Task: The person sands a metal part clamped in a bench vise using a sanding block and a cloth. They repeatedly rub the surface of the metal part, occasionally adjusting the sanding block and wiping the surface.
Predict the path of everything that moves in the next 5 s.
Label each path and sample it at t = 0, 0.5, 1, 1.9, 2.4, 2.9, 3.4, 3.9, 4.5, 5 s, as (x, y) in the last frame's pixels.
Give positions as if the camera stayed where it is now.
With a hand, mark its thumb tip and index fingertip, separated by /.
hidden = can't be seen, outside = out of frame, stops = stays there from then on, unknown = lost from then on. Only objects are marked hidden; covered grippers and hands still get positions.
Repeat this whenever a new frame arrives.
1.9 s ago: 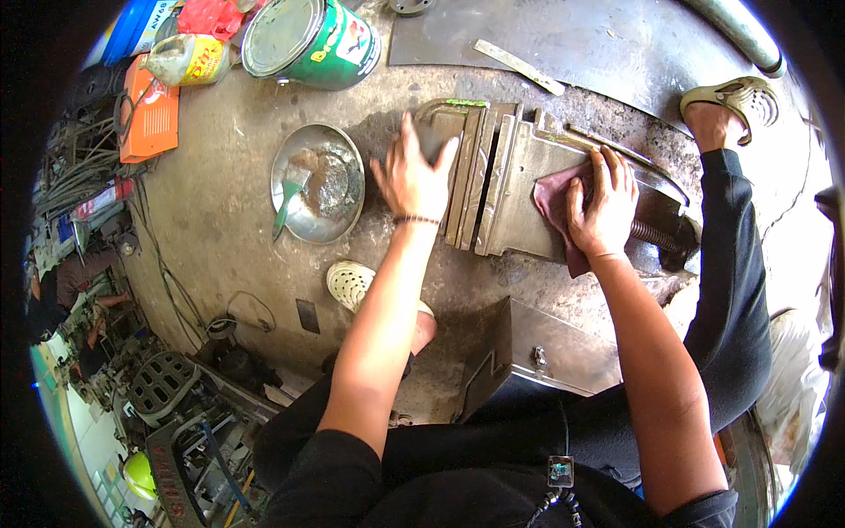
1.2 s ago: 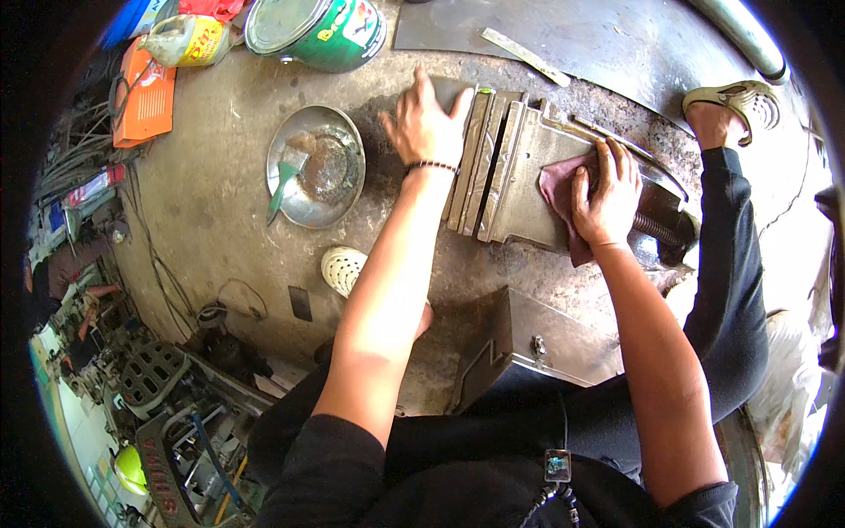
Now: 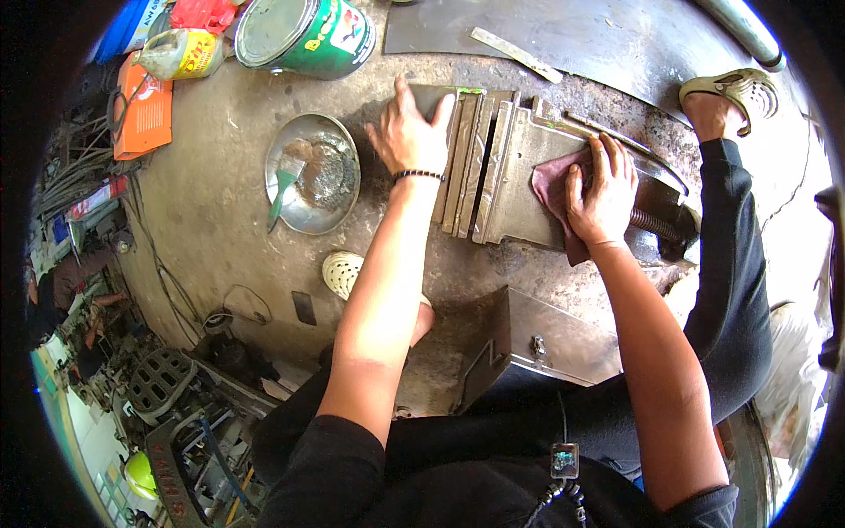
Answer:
dark grey sanding block with sandpaper: (426, 104) (416, 103) (413, 121) (419, 120) (427, 100) (424, 109) (424, 103) (343, 185) (176, 417) (133, 350)
maroon cloth: (558, 193) (555, 192) (555, 192) (554, 191) (553, 189) (553, 189) (553, 190) (552, 186) (574, 173) (504, 92)
left hand: (451, 106)/(394, 81) (439, 100)/(386, 81) (437, 116)/(384, 96) (444, 120)/(388, 95) (451, 110)/(394, 87) (447, 118)/(391, 95) (447, 106)/(390, 85) (363, 180)/(298, 154) (176, 436)/(111, 379) (129, 364)/(95, 323)
right hand: (575, 168)/(594, 137) (573, 167)/(594, 137) (572, 168)/(593, 136) (574, 169)/(593, 137) (573, 168)/(593, 136) (572, 168)/(593, 137) (571, 167)/(592, 136) (569, 160)/(596, 128) (574, 218)/(592, 157) (529, 113)/(514, 88)

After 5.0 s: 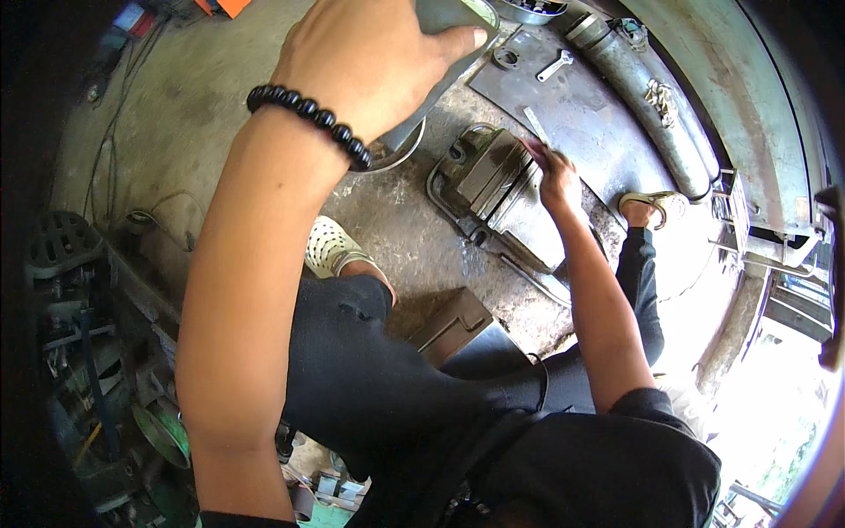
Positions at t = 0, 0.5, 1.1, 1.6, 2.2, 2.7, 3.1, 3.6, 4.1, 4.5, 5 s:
dark grey sanding block with sandpaper: (442, 40) (384, 68) (387, 78) (395, 71) (368, 72) (375, 63) (377, 76) (375, 72) (383, 76) (384, 78) (365, 86)
maroon cloth: (536, 150) (510, 142) (464, 193) (482, 225) (509, 143) (463, 201) (477, 220) (501, 165) (455, 265) (525, 198) (543, 168)
left hand: (473, 41)/outside (466, 37)/outside (424, 60)/outside (424, 58)/outside (413, 56)/(369, 2) (421, 48)/outside (426, 61)/outside (422, 59)/(375, 6) (435, 64)/(388, 0) (435, 65)/(382, 9) (413, 73)/(364, 16)
right hand: (545, 168)/(541, 151) (522, 154)/(530, 139) (477, 210)/(481, 201) (496, 234)/(491, 224) (516, 163)/(525, 150) (472, 221)/(477, 201) (491, 233)/(476, 220) (512, 183)/(514, 162) (468, 277)/(459, 270) (530, 208)/(546, 190) (542, 179)/(551, 161)

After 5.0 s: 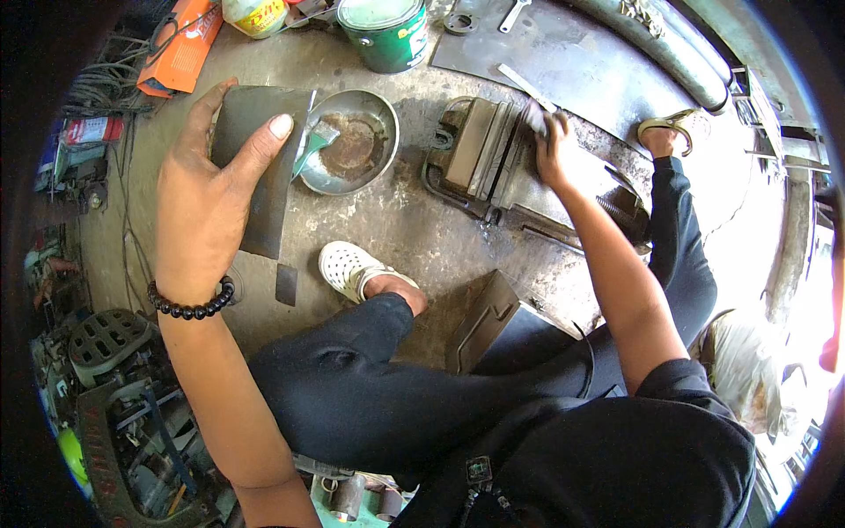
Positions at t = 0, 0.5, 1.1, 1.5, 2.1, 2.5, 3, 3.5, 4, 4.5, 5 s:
dark grey sanding block with sandpaper: (260, 152) (260, 149) (245, 166) (244, 156) (237, 175) (226, 189) (240, 178) (234, 182) (226, 198) (228, 183) (219, 204)
maroon cloth: (535, 124) (497, 204) (465, 140) (447, 222) (490, 107) (464, 143) (465, 192) (470, 121) (464, 206) (463, 175) (458, 178)
left hand: (286, 120)/(234, 87) (275, 122)/(225, 86) (262, 133)/(215, 100) (263, 122)/(202, 86) (250, 146)/(209, 105) (234, 159)/(195, 117) (259, 146)/(204, 101) (242, 150)/(201, 107) (232, 164)/(188, 115) (248, 145)/(189, 93) (231, 168)/(173, 120)
right hand: (538, 137)/(541, 113) (495, 218)/(481, 194) (468, 158)/(467, 132) (456, 231)/(458, 215) (477, 121)/(493, 91) (475, 173)/(469, 146) (477, 205)/(476, 193) (482, 155)/(478, 125) (470, 226)/(468, 203) (470, 205)/(469, 179) (475, 204)/(472, 176)

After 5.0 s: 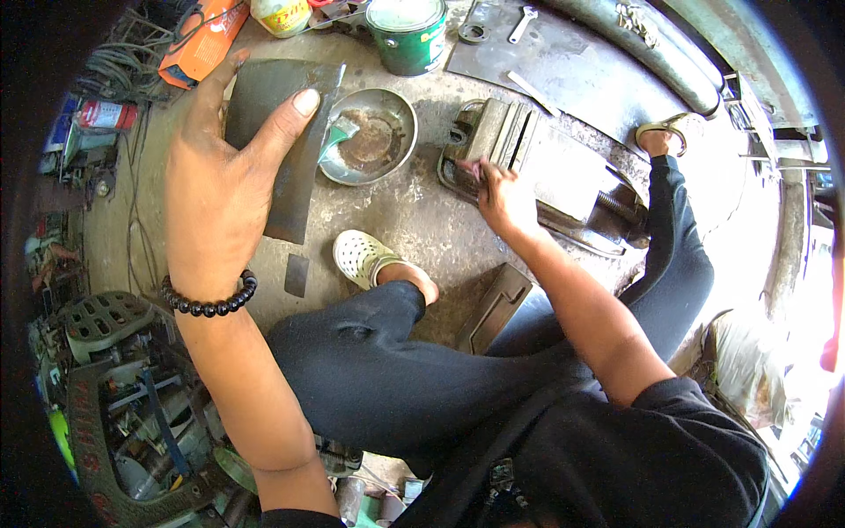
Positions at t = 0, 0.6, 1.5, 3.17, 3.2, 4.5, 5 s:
dark grey sanding block with sandpaper: (283, 132) (298, 116) (298, 123) (337, 116) (336, 118) (376, 100) (342, 122)
maroon cloth: (473, 170) (468, 270) (482, 205) (493, 209) (494, 213) (509, 222) (533, 128)
left hand: (310, 94)/(248, 57) (334, 83)/(270, 43) (332, 90)/(268, 47) (376, 94)/(313, 45) (375, 95)/(313, 46) (413, 78)/(353, 22) (377, 101)/(318, 50)
right hand: (488, 194)/(485, 168) (477, 273)/(476, 263) (500, 215)/(491, 193) (511, 233)/(490, 219) (513, 239)/(492, 227) (524, 240)/(513, 217) (540, 152)/(535, 130)

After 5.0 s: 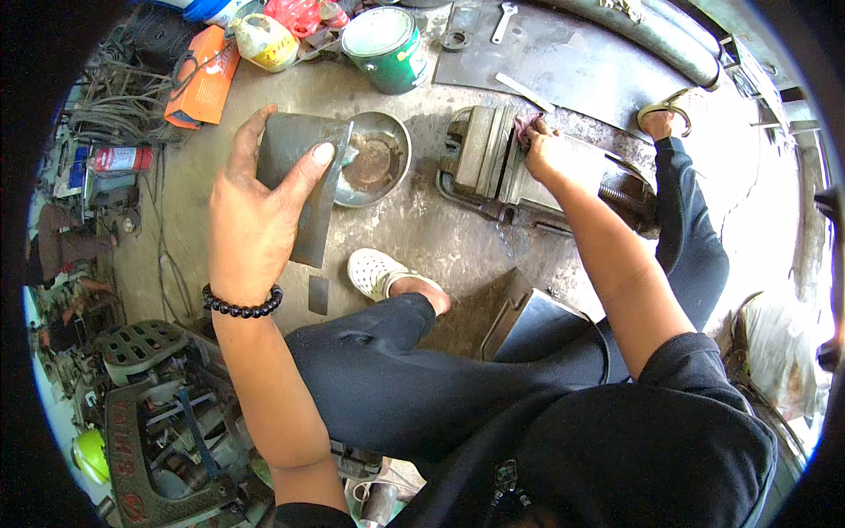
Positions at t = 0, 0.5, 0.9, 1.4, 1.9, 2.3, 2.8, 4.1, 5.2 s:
dark grey sanding block with sandpaper: (302, 173) (292, 157) (284, 178) (295, 150) (290, 173) (313, 158) (304, 166) (287, 182) (279, 185)
maroon cloth: (526, 128) (507, 217) (531, 136) (515, 257) (534, 164) (526, 147) (522, 173) (492, 250) (493, 241)
left hand: (325, 151)/(272, 111) (307, 131)/(257, 93) (299, 151)/(249, 117) (314, 121)/(261, 80) (311, 147)/(259, 110) (339, 138)/(284, 95) (327, 143)/(275, 102) (304, 158)/(255, 117) (279, 169)/(236, 133)
right hand: (535, 152)/(528, 130) (525, 224)/(508, 217) (540, 155)/(535, 132) (523, 258)/(523, 249) (538, 196)/(536, 167) (524, 162)/(526, 150) (520, 192)/(520, 169) (480, 231)/(487, 184) (476, 221)/(480, 177)

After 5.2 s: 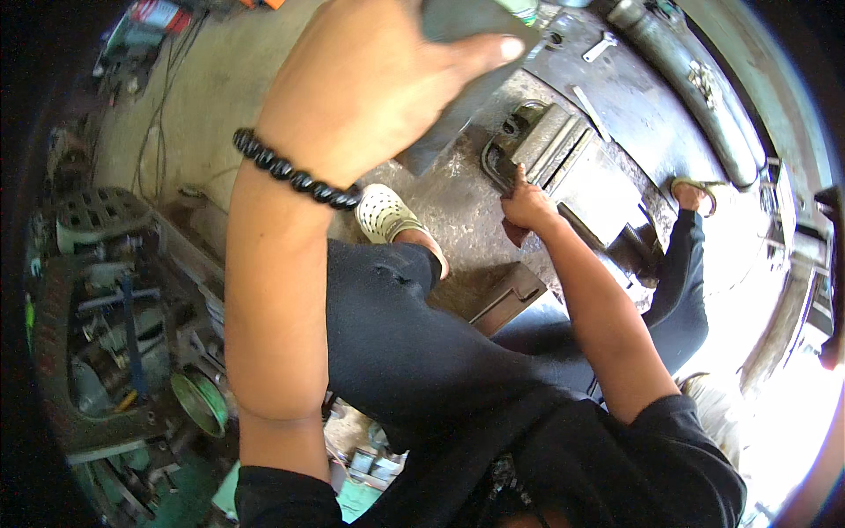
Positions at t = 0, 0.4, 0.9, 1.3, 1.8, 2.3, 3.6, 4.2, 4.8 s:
dark grey sanding block with sandpaper: (469, 59) (371, 95) (335, 87) (341, 101) (427, 82) (544, 75) (345, 69) (452, 35) (523, 78)
maroon cloth: (515, 230) (574, 121) (512, 167) (523, 179) (619, 249) (590, 238) (610, 175) (558, 183) (565, 161)
left hand: (509, 45)/outside (398, 86)/(339, 37) (354, 97)/(303, 67) (380, 60)/(321, 38) (486, 39)/outside (594, 64)/(556, 30) (343, 78)/(345, 51) (450, 50)/(454, 2) (542, 75)/(518, 8)
right hand: (508, 205)/(526, 167) (577, 127)/(577, 123) (518, 175)/(510, 163) (545, 200)/(522, 183) (629, 240)/(625, 224) (599, 249)/(595, 232) (601, 189)/(613, 177) (566, 211)/(563, 188) (569, 195)/(567, 167)

